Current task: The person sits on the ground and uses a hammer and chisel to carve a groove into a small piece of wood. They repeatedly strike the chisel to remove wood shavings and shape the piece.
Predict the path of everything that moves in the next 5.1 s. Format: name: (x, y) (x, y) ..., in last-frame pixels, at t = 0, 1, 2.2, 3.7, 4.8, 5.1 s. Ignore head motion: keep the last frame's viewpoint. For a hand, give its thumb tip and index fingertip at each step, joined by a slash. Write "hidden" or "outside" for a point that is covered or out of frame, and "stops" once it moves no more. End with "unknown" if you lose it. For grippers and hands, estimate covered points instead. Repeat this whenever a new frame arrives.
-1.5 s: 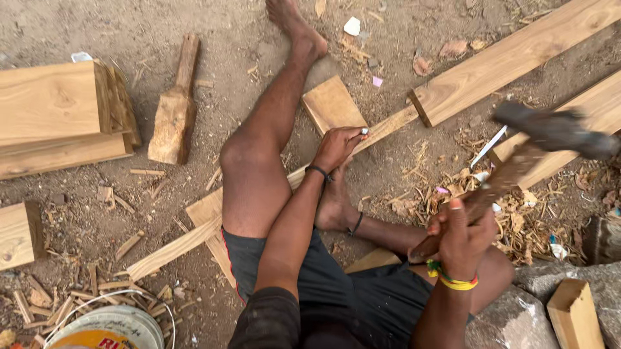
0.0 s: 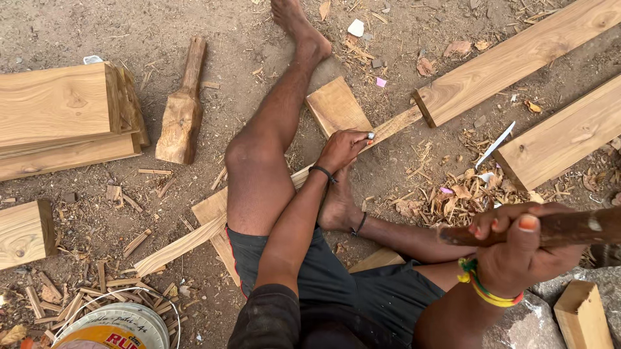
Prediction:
ball-peen hammer with wooden handle: (592, 227) (580, 237) (463, 175) (520, 183) (407, 169) (390, 179)
right hand: (529, 220)/(524, 217) (510, 225)/(507, 220) (433, 203)/(435, 205) (453, 196)/(455, 195) (406, 197)/(414, 191) (389, 207)/(394, 202)

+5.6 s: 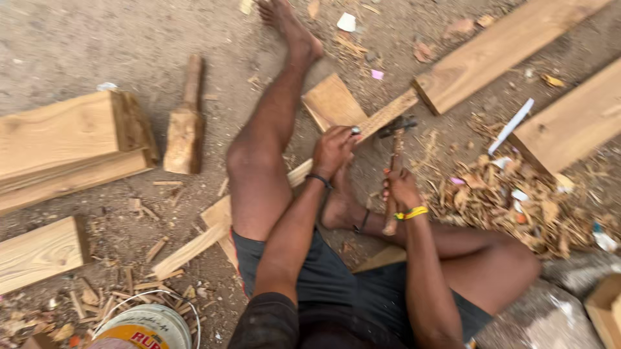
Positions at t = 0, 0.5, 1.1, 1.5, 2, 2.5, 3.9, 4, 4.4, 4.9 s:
ball-peen hammer with wooden handle: (397, 163) (384, 168) (393, 171) (445, 157) (573, 201) (386, 162) (571, 197) (588, 216) (388, 165) (460, 159)
right hand: (387, 172)/(386, 173) (370, 179)/(370, 183) (382, 192)/(380, 192) (412, 198)/(420, 193) (467, 206)/(490, 195) (388, 204)/(403, 200) (484, 211)/(491, 203) (500, 217)/(508, 209) (390, 208)/(404, 205) (428, 204)/(437, 211)

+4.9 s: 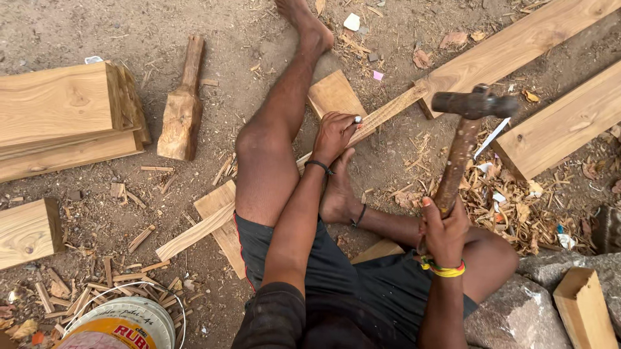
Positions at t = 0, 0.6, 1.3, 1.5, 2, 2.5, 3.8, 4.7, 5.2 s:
ball-peen hammer with wooden handle: (459, 157) (551, 192) (491, 157) (566, 210) (394, 159) (562, 240) (490, 157) (551, 193) (395, 163)
right hand: (426, 198)/(434, 205) (476, 199)/(483, 196) (436, 195)/(447, 193) (489, 208)/(496, 199) (389, 198)/(400, 199) (489, 225)/(497, 217) (423, 184)/(441, 183) (444, 204)/(457, 199) (389, 206)/(398, 201)

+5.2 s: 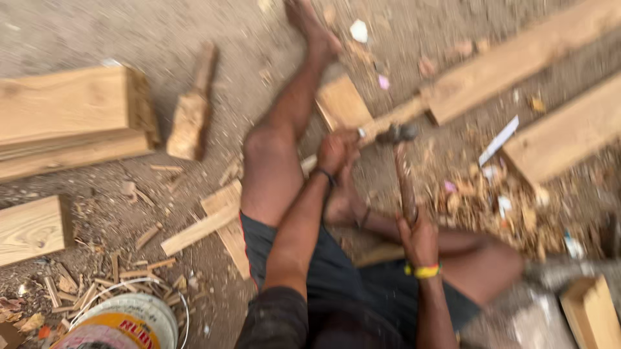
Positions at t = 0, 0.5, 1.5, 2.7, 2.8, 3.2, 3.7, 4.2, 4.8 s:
ball-peen hammer with wooden handle: (404, 174) (561, 250) (401, 210) (401, 206) (421, 199) (427, 205) (482, 174) (514, 173) (510, 177)
metal chisel: (359, 135) (361, 141) (360, 137) (362, 128) (359, 125) (361, 128) (371, 133) stops
long narrow wooden board: (306, 167) (306, 167) (319, 167) (314, 168) (310, 172) stops
left hand: (354, 137)/(357, 136) (361, 146)/(362, 139) (360, 140)/(360, 135) (365, 132)/(366, 126) (362, 128)/(364, 124) (366, 130)/(364, 127) (375, 137)/(373, 132) (375, 137)/(375, 132) (373, 140)/(371, 137)
right hand: (398, 218)/(407, 212) (456, 239)/(470, 236) (385, 231)/(391, 237) (384, 226)/(389, 233) (399, 234)/(407, 228) (405, 221)/(408, 221) (437, 190)/(450, 184) (446, 175)/(461, 173) (451, 184)/(461, 183)

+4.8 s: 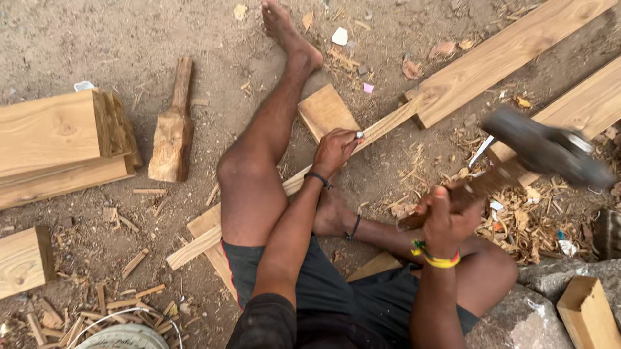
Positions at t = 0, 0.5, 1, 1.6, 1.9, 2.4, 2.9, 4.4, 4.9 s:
ball-peen hammer with wooden handle: (497, 178) (397, 162) (470, 184) (394, 172) (433, 172) (508, 176) (426, 169) (516, 185) (390, 194)
right hand: (440, 187)/(449, 185) (398, 181)/(408, 179) (426, 195)/(435, 191) (389, 198)/(399, 198) (406, 194)/(413, 194) (449, 177)/(458, 174) (404, 195)/(412, 194) (456, 188)/(460, 190) (383, 213)/(385, 213)

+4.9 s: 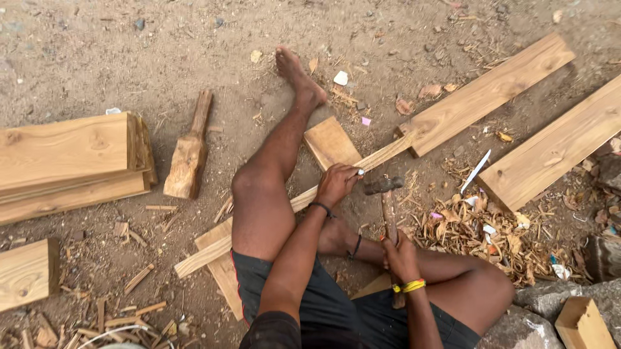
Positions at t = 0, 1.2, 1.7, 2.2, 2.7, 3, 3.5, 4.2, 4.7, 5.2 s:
ball-peen hammer with wooden handle: (390, 221) (455, 194) (456, 186) (408, 192) (512, 195) (378, 194) (500, 213) (389, 202) (466, 202) (398, 183)
metal chisel: (357, 174) (347, 162) (350, 161) (348, 162) (351, 164) (348, 168) (351, 167) (349, 168) (342, 163) (344, 164)
left hand: (358, 178)/(360, 171) (349, 164)/(350, 160) (350, 163)/(350, 157) (348, 165)/(351, 160) (351, 166)/(353, 161) (346, 169)/(351, 164) (353, 169)/(353, 164) (349, 170)/(350, 166) (342, 167)/(343, 164) (344, 168)/(346, 161)
right hand: (384, 239)/(386, 240) (425, 213)/(428, 217) (421, 198)/(426, 197) (392, 215)/(395, 219) (454, 202)/(457, 202) (379, 211)/(389, 208) (440, 220)/(444, 214) (384, 226)/(392, 230) (428, 214)/(430, 214) (383, 196)/(390, 196)

